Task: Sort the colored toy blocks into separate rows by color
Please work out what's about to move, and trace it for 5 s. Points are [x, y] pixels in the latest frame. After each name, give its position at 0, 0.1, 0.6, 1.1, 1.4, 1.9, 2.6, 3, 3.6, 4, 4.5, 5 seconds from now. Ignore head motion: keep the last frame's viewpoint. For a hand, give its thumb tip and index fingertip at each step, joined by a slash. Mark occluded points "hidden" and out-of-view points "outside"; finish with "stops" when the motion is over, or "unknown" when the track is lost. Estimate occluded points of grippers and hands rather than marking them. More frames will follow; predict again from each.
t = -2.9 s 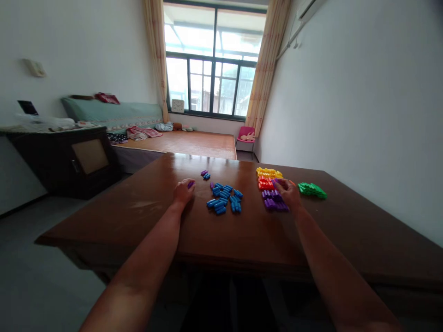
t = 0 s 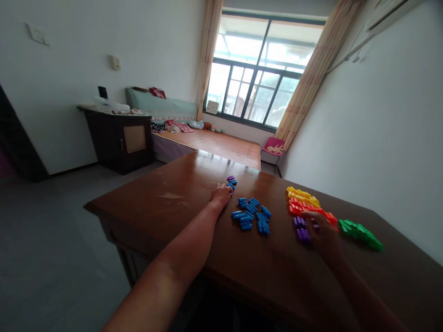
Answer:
purple toy block: [228, 185] [227, 185] [225, 184] [223, 183] [222, 183] [238, 181] [331, 240] [325, 236] [322, 239] [325, 242] hidden hidden
purple toy block: [230, 178] [230, 178] [230, 178] [235, 180] [250, 182] [287, 207] [346, 248] [346, 247] [342, 247] [347, 251] hidden hidden
blue toy block: hidden hidden hidden hidden hidden hidden hidden hidden hidden [263, 223] [263, 223] [279, 234]
left hand: [232, 193]/[233, 194] [231, 191]/[232, 192] [225, 183]/[227, 185] [225, 183]/[227, 182] [223, 187]/[223, 178] [242, 187]/[240, 178] [333, 249]/[335, 235] [324, 241]/[329, 226] [317, 245]/[322, 234] [321, 248]/[325, 241] [250, 228]/[251, 214] [244, 226]/[252, 216]
right hand: [308, 223]/[303, 216] [281, 210]/[276, 204] [237, 178]/[235, 174] [234, 181]/[235, 179] [251, 184]/[253, 181] unknown

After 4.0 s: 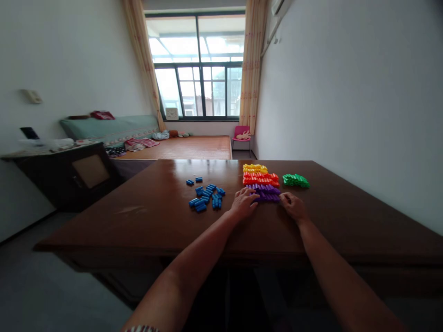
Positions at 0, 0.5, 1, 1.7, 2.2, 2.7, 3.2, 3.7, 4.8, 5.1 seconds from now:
blue toy block: [217, 203] [217, 203] [230, 206] [267, 210] [265, 210] [263, 207] stops
blue toy block: hidden hidden hidden hidden [208, 211] [250, 209] [251, 210] [248, 206] [255, 210] [253, 209]
left hand: [256, 204]/[260, 197] [203, 211]/[203, 200] [198, 212]/[203, 201] [226, 217]/[237, 216] [212, 218]/[213, 210] [250, 216]/[254, 204] [250, 217]/[256, 204] [249, 212]/[251, 203] [252, 205]/[254, 200] [255, 214]/[256, 206]
right hand: [281, 197]/[279, 198] [248, 199]/[246, 196] [225, 213]/[229, 207] [267, 218]/[265, 208] [266, 216]/[264, 204] stops

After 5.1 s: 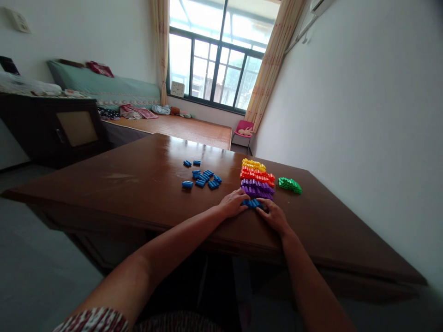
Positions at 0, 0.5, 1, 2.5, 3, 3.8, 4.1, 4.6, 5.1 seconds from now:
blue toy block: [246, 203] [245, 202] [245, 202] [245, 202] [247, 194] stops
left hand: [248, 208]/[251, 201] [243, 193]/[245, 182] [249, 197]/[250, 180] [250, 188]/[249, 180] [252, 202]/[247, 190] [247, 196]/[248, 189] [222, 176]/[224, 173] [210, 184]/[213, 180] [197, 170]/[201, 168]
right hand: [258, 209]/[257, 200] [270, 197]/[272, 189] [256, 197]/[259, 181] [262, 190]/[263, 179] [256, 202]/[256, 193] [260, 197]/[260, 192] [264, 195]/[263, 193] [252, 191]/[251, 189] [221, 188]/[221, 185]

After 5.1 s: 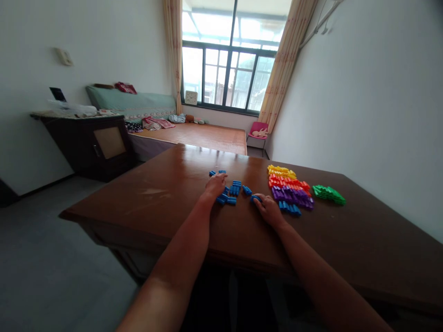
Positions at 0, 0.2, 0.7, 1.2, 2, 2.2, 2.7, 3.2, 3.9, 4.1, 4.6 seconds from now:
blue toy block: hidden [226, 186] [226, 187] [223, 182] [216, 176] [216, 176] [251, 187] [274, 207] [284, 201] stops
blue toy block: [231, 200] [231, 200] [231, 200] [226, 199] [219, 197] [229, 193] [311, 208] [308, 212] [301, 202] [295, 205] [298, 205]
left hand: [226, 180]/[229, 178] [229, 188]/[226, 186] [225, 184]/[223, 180] [221, 179]/[221, 177] [218, 177]/[217, 175] [220, 178]/[218, 174] [250, 188]/[251, 184] [273, 208]/[270, 198] [282, 205]/[282, 196] [284, 207]/[286, 199] [283, 209]/[285, 201]
right hand: [255, 200]/[253, 196] [255, 199]/[253, 195] [249, 204]/[244, 197] [222, 203]/[220, 200] [223, 205]/[218, 199] [234, 198]/[231, 193] [310, 211]/[314, 205] [316, 215]/[315, 208] [303, 208]/[304, 200] [297, 209]/[295, 201] [301, 212]/[300, 202]

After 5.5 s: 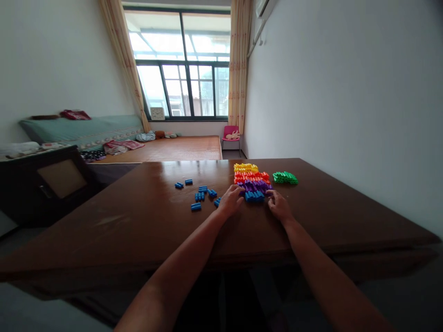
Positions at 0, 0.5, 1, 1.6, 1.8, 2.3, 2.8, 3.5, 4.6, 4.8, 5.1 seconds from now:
blue toy block: [217, 202] [217, 202] [223, 200] [233, 206] [233, 206] [233, 206] [233, 206] [237, 203] [245, 198] [245, 198] hidden
blue toy block: [199, 196] [199, 196] [199, 197] [196, 192] [222, 196] [229, 201] [230, 194] [235, 200] [241, 199] [241, 199] hidden
left hand: [241, 198]/[245, 190] [194, 194]/[196, 190] [199, 201]/[199, 194] [200, 196]/[202, 189] [220, 201]/[221, 193] [237, 211]/[229, 201] [231, 196]/[231, 193] [238, 208]/[238, 197] [243, 204]/[244, 197] [245, 205]/[244, 196] [228, 192]/[227, 183]
right hand: [271, 200]/[266, 192] [251, 200]/[245, 195] [223, 201]/[221, 197] [230, 196]/[230, 195] [257, 184]/[255, 183] [265, 189]/[263, 188] [266, 189]/[263, 188] [268, 190]/[266, 188] [268, 191]/[268, 198] [269, 191]/[269, 196] [275, 187]/[271, 187]

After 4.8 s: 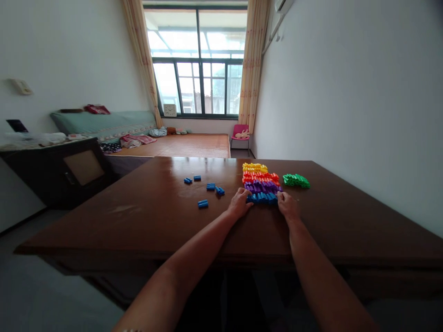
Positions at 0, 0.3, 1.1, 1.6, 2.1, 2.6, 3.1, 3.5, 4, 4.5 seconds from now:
blue toy block: [188, 181] [188, 181] [194, 187] [201, 190] [208, 193] [205, 187] [254, 211] [253, 207] [254, 206] [250, 208]
blue toy block: [220, 191] [220, 191] [220, 191] [221, 194] [222, 195] [223, 195] [263, 209] [263, 206] [263, 206] hidden
left hand: [252, 206]/[253, 196] [236, 190]/[236, 182] [198, 189]/[199, 188] [208, 192]/[212, 186] [212, 196]/[209, 193] [205, 191]/[206, 187] [251, 216]/[254, 209] [248, 215]/[252, 212] [249, 215]/[254, 211] [199, 189]/[201, 183]
right hand: [279, 193]/[278, 198] [285, 190]/[281, 189] [244, 195]/[243, 191] [223, 190]/[223, 188] [222, 199]/[219, 190] [224, 199]/[223, 190] [265, 214]/[264, 205] [270, 213]/[268, 209] [270, 210]/[267, 206] [256, 212]/[252, 207]

